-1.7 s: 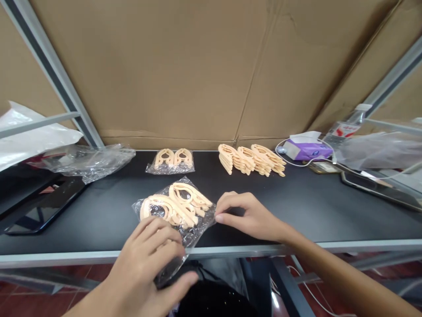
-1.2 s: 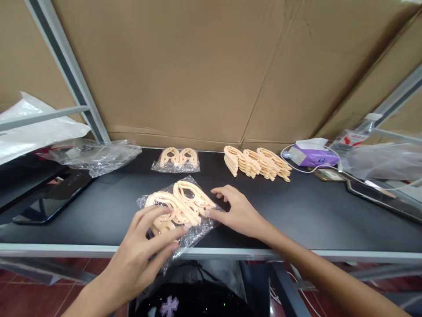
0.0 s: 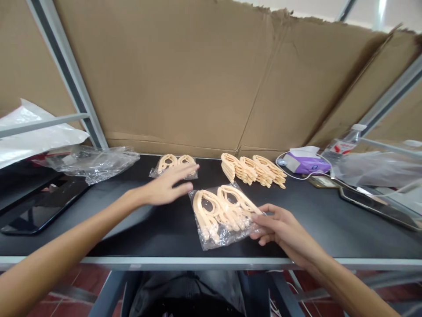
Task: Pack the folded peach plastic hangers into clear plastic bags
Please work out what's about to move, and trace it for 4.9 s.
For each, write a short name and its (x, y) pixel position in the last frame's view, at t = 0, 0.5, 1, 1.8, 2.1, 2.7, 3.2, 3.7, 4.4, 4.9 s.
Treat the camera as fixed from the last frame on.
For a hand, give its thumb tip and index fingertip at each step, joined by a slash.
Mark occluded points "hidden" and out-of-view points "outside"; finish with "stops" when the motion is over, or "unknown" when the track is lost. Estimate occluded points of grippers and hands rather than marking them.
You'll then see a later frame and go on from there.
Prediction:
clear bag packed with peach hangers: (224, 214) (223, 214) (200, 186) (197, 177) (193, 170) (195, 169) (203, 169) stops
clear bag packed with peach hangers: (175, 165) (165, 176) (155, 183) (159, 173) (156, 168) (163, 166) stops
left hand: (192, 186)/(198, 168) (168, 186)/(173, 176) (157, 191)/(164, 182) (162, 179)/(167, 172) (160, 174)/(164, 168) (167, 171)/(169, 164) (171, 170)/(173, 164) (180, 171)/(183, 164) (193, 176)/(196, 174) (194, 179)/(196, 170)
right hand: (246, 215)/(255, 217) (247, 215)/(257, 217) (217, 186)/(226, 182) (215, 179)/(219, 177) (206, 169)/(208, 169) (210, 175)/(210, 172) (229, 167)/(240, 164) (231, 167)/(239, 163) (230, 168)/(238, 163) (230, 169)/(240, 155)

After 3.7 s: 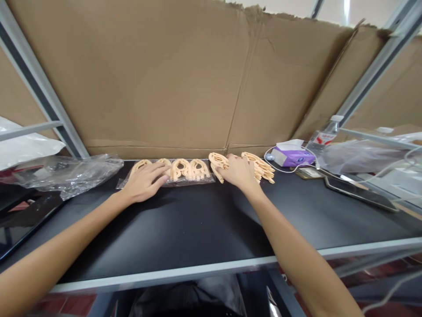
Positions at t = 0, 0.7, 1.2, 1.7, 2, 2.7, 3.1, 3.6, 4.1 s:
clear plastic bag: hidden hidden hidden (89, 174) (90, 176) (185, 233) (194, 226) (177, 230) (174, 231)
folded peach plastic hanger: (220, 160) (219, 160) (218, 160) (217, 162) (218, 160) (233, 137) (210, 143) (226, 213) (191, 211)
left hand: (166, 176)/(170, 167) (181, 180)/(184, 178) (181, 183)/(184, 173) (87, 167)/(75, 161) (95, 172)/(86, 174) (145, 224)/(170, 242) (186, 247)/(193, 222) (147, 250)/(161, 207) (148, 249)/(159, 202)
right hand: (220, 167)/(227, 162) (219, 168)/(227, 162) (219, 169)/(228, 154) (218, 169)/(226, 154) (219, 167)/(227, 153) (231, 147)/(248, 134) (213, 156)/(225, 140) (247, 222)/(240, 200) (208, 220)/(203, 194)

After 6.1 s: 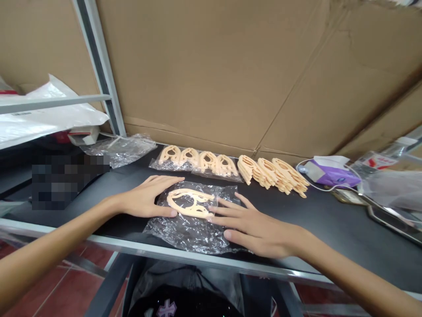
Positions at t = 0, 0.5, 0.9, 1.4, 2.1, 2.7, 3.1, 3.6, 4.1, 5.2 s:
folded peach plastic hanger: (191, 203) (187, 198) (186, 198) (186, 195) stops
folded peach plastic hanger: hidden hidden hidden (251, 164) (249, 164) (255, 174) (271, 206) (267, 210) (262, 209) (256, 224)
left hand: (177, 214)/(183, 179) (179, 217)/(187, 183) (178, 218)/(186, 183) (177, 221)/(189, 188) stops
right hand: (225, 236)/(205, 220) (215, 226)/(200, 211) (217, 228)/(201, 218) (222, 209)/(211, 202) (252, 173)/(252, 179) (263, 187)/(266, 196) (284, 233)/(290, 246) (272, 214)/(276, 198) (272, 228)/(273, 206) (274, 236)/(271, 221)

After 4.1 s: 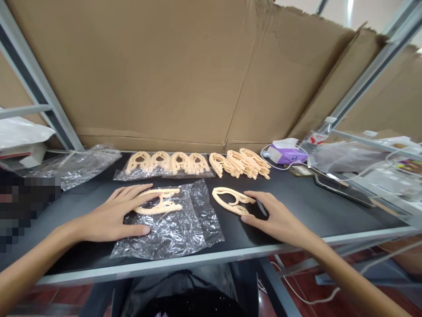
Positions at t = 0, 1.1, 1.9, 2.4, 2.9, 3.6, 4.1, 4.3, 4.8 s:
clear plastic bag: (170, 221) (172, 224) (170, 227) (169, 228) (166, 229) (169, 225) stops
folded peach plastic hanger: (233, 200) (224, 216) (177, 235) (166, 240) (149, 244) stops
folded peach plastic hanger: hidden hidden hidden hidden (209, 166) (217, 164) (231, 197) (234, 202) (236, 204)
right hand: (244, 215)/(243, 194) (242, 223)/(239, 210) (208, 224)/(201, 220) (192, 218)/(191, 223) (184, 217)/(188, 216) (220, 171)/(223, 177) (241, 218)/(246, 223) (247, 228)/(251, 205) (247, 196)/(245, 191)

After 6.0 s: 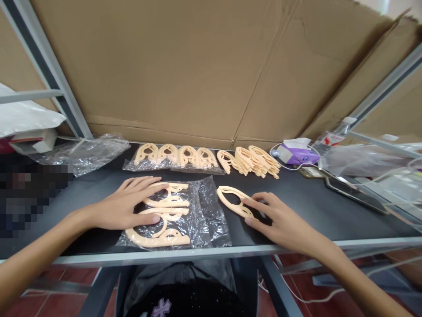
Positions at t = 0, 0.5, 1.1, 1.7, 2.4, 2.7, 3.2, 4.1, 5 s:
folded peach plastic hanger: (235, 202) (242, 203) (215, 215) (202, 216) (176, 226) (169, 228) (159, 228) stops
folded peach plastic hanger: (227, 160) (227, 160) (227, 160) (227, 160) (227, 160) (227, 160) (227, 160) (227, 162) (245, 189)
right hand: (247, 218)/(240, 204) (262, 220)/(248, 204) (237, 229)/(222, 210) (225, 227)/(228, 213) (210, 213)/(203, 205) (195, 215)/(195, 219) (207, 194)/(204, 198) (231, 171)/(231, 176) (251, 201)/(256, 192)

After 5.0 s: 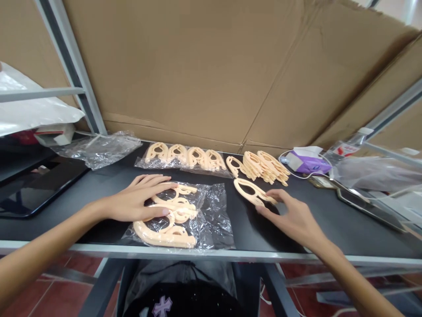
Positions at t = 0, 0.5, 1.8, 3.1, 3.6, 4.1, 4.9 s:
folded peach plastic hanger: (253, 193) (232, 211) (188, 197) (177, 194) stops
folded peach plastic hanger: (236, 166) (236, 166) (236, 166) (235, 166) (251, 195) (250, 194) (260, 200)
right hand: (259, 206)/(264, 198) (251, 225)/(261, 211) (212, 208)/(210, 206) (234, 174)/(236, 177) (257, 214)/(264, 200) (256, 212)/(255, 194) (270, 214)/(270, 200)

